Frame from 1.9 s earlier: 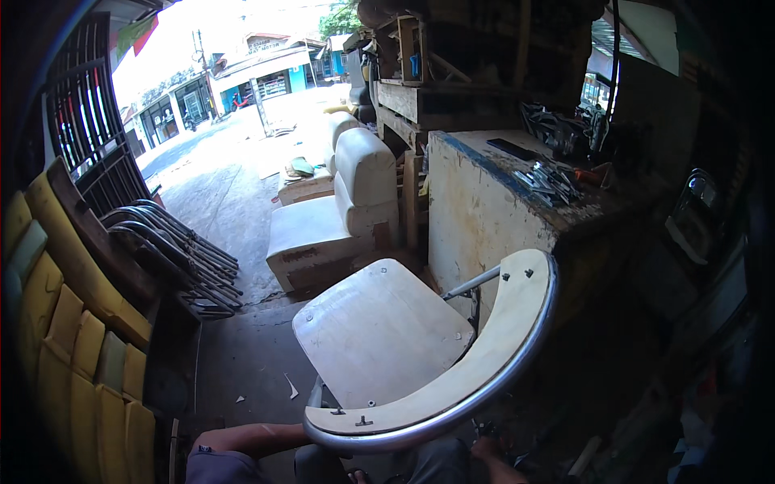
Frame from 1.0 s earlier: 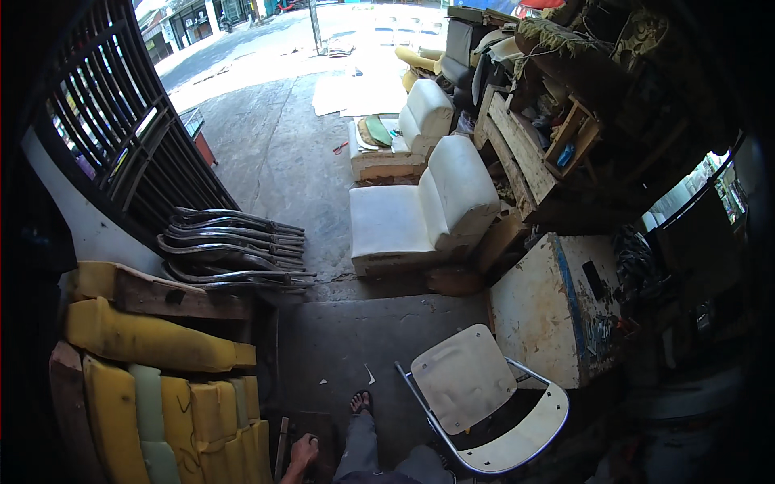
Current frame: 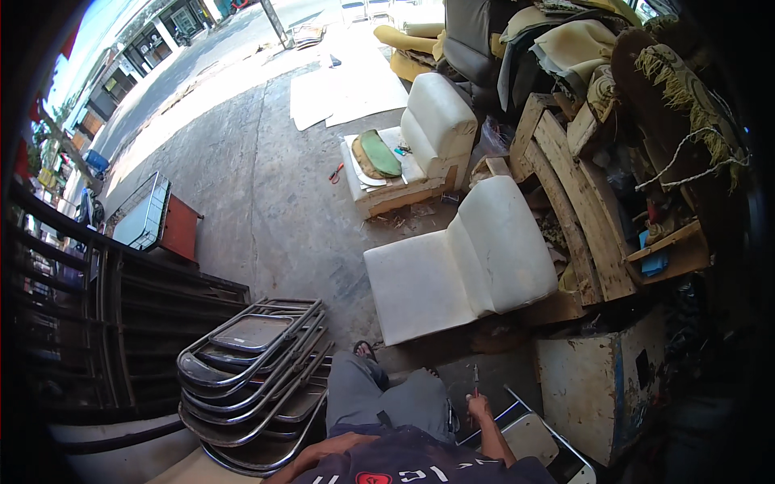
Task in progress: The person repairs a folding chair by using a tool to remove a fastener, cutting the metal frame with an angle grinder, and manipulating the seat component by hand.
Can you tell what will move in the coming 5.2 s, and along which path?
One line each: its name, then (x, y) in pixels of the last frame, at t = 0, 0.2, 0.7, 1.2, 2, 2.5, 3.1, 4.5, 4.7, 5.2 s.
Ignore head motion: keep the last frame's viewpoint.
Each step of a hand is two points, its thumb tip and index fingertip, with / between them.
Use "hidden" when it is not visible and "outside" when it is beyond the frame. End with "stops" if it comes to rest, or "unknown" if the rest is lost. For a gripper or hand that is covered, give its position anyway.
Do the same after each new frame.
red-handled pliers: (475, 381) (467, 369) (379, 331) (367, 275) (286, 244) (298, 244) (289, 240) (290, 235) (291, 235) (286, 261)
stack of green and tan foam pads: (375, 156) (375, 156) (375, 156) (375, 156) (366, 164) (348, 168) (372, 159) (370, 145) (387, 151) (387, 151)
left hand: (376, 447)/(383, 448) (353, 374)/(351, 385) (275, 253)/(270, 264) (346, 175)/(337, 182) (348, 170)/(346, 174) (327, 176)/(330, 180) (355, 167)/(352, 172) (350, 152)/(354, 158) (347, 160)/(346, 168) (295, 178)/(294, 180)
right hand: (466, 396)/(468, 400) (455, 380)/(455, 386) (367, 332)/(373, 342) (354, 274)/(357, 286) (275, 235)/(271, 245) (283, 235)/(280, 240) (274, 232)/(278, 235) (280, 223)/(279, 236) (271, 228)/(285, 228) (277, 251)/(273, 259)

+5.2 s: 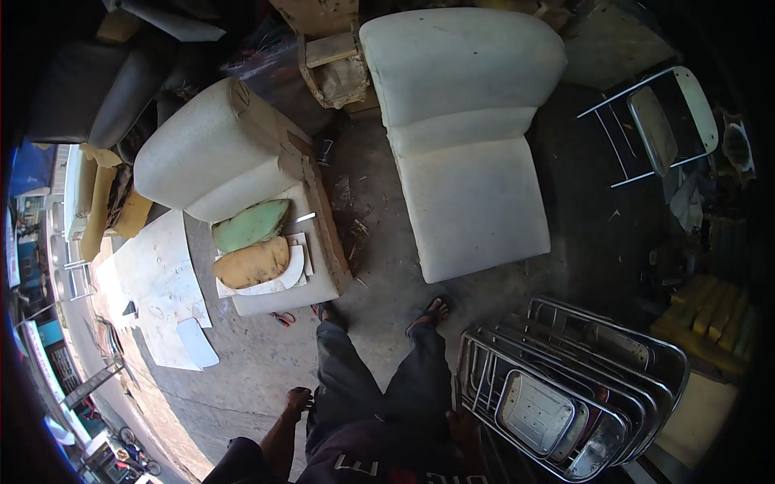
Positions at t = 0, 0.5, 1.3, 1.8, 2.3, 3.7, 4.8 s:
red-handled pliers: (458, 397) (549, 373) (718, 236) (713, 164) (721, 161) (652, 148) (647, 150)
left hand: (309, 392)/(311, 391) (451, 295)/(449, 295) (729, 247)/(722, 258) (717, 178)/(714, 177) (726, 171)/(722, 175) (661, 153)/(660, 156) (653, 154)/(653, 157)
right hand: (447, 413)/(456, 415) (533, 384)/(531, 388) (724, 250)/(712, 244) (685, 299)/(680, 305) (695, 252)/(694, 251) (639, 157)/(631, 156) (632, 140)/(626, 138)

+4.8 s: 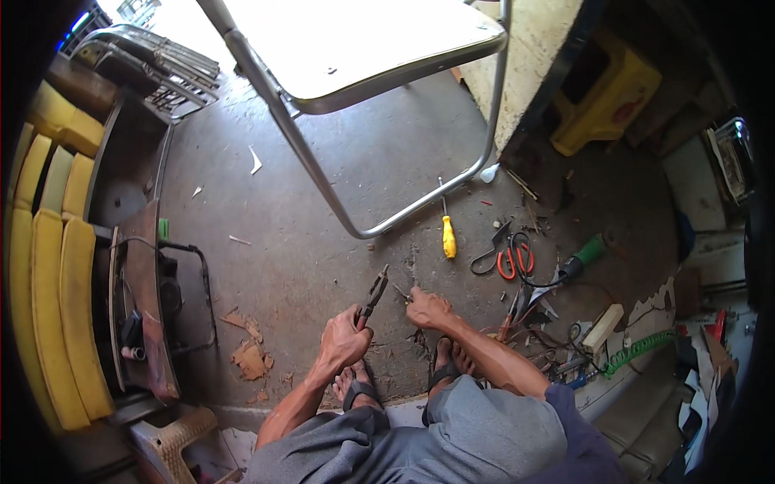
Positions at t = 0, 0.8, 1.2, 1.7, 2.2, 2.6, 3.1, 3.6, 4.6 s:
red-handled pliers: (371, 301) (361, 304) (363, 312) (364, 323) (352, 321) (377, 322) (384, 328) (384, 330) (374, 336)
small black pliers: (406, 295) (400, 291) (402, 299) (405, 308) (422, 309) (406, 299) (408, 301) stops
small metal bolt: (385, 270) (383, 273) (384, 283) (387, 290) (405, 293) (392, 281) (394, 285) (397, 286) (392, 295)
left hand: (363, 329)/(354, 328) (351, 322)/(340, 320) (349, 332)/(342, 328) (349, 346)/(344, 342) (360, 348)/(361, 337) (386, 340)/(404, 323) (391, 349)/(407, 342) (394, 352)/(396, 345) (375, 366)/(378, 357)
right hand: (414, 310)/(416, 298) (416, 313)/(401, 296) (414, 312)/(412, 309) (417, 319)/(412, 312) (431, 321)/(426, 320) (415, 319)/(412, 313) (423, 316)/(417, 305) (417, 318)/(420, 296) (420, 300)/(423, 291)

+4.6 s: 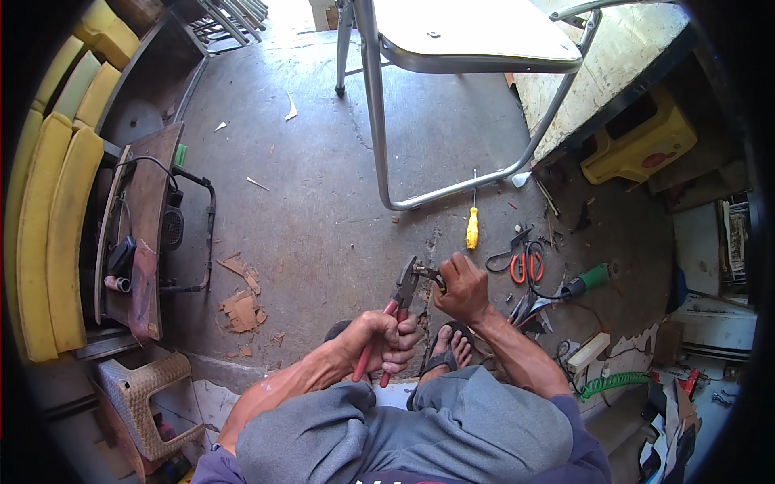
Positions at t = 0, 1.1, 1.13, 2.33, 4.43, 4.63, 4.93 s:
red-handled pliers: (396, 307) (395, 345) (396, 344) (413, 307) (406, 299) stops
small black pliers: (435, 278) (444, 306) (445, 305) (428, 290) hidden hidden hidden
small metal bolt: (418, 270) (428, 322) (429, 320) hidden hidden hidden hidden
left hand: (392, 339)/(394, 330) (386, 361)/(390, 358) (386, 362)/(391, 360) (424, 325)/(410, 331) (396, 208)/(395, 178) (403, 86)/(412, 44) (411, 89)/(419, 52)
right hand: (438, 282)/(445, 274) (459, 286)/(462, 282) (459, 288)/(462, 285) (426, 300)/(427, 281) (458, 200)/(450, 195) (442, 112)/(430, 106) (407, 78)/(399, 65)

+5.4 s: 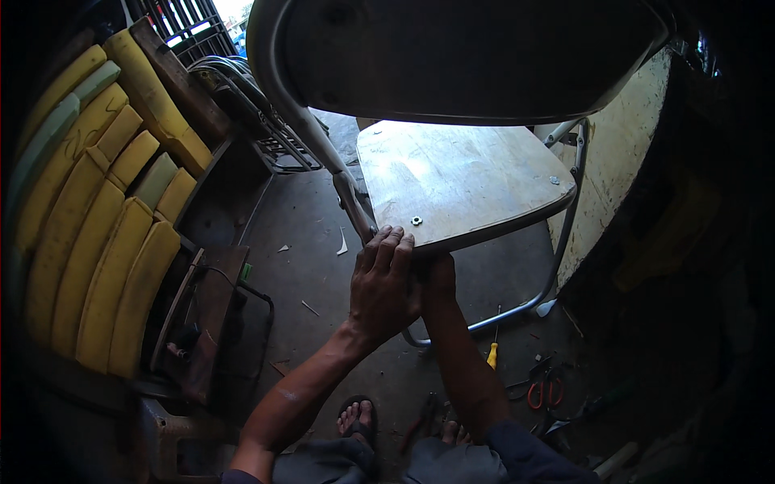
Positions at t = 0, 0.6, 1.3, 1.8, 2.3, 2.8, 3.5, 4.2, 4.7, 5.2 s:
left hand: (412, 272)/(410, 238) (415, 275)/(411, 241) (409, 256)/(404, 226) (398, 243)/(401, 233) (410, 243)/(409, 218) (413, 232)/(412, 216) (414, 218)/(410, 214) (412, 223)/(408, 214) (413, 254)/(409, 216) (408, 251)/(408, 215)
right hand: (435, 237)/(414, 227) (408, 247)/(405, 240) (414, 245)/(402, 235) (393, 249)/(390, 240) (406, 239)/(396, 230) (392, 244)/(395, 231) (386, 252)/(388, 244) (393, 250)/(394, 247) (403, 247)/(398, 250) (395, 246)/(386, 239)

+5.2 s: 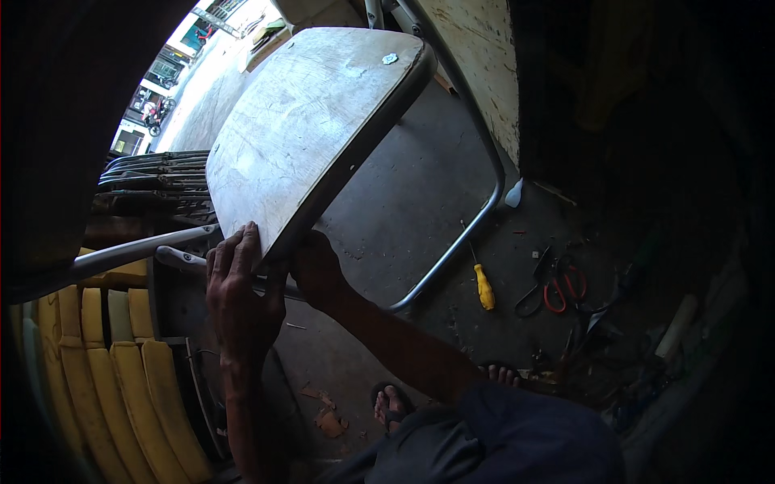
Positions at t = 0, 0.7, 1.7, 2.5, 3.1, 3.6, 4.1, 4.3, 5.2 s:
metal folding chair with wooden seat: (315, 136) (315, 136) (315, 136) (315, 136) (313, 122) (245, 134) (216, 198) (253, 211) (264, 255)
left hand: (276, 260)/(251, 225) (275, 262)/(249, 224) (281, 261)/(253, 223) (286, 259)/(252, 223) (262, 220)/(247, 196) (166, 219)/(159, 202) (168, 258)/(160, 242) (209, 268)/(201, 256) (236, 279)/(232, 272)
right hand: (282, 251)/(273, 248) (281, 244)/(270, 244) (283, 244)/(277, 234) (296, 236)/(292, 230) (410, 313)/(403, 288) (435, 341)/(443, 336) (479, 387)/(496, 374) (496, 380)/(508, 369) (437, 344)/(449, 338)

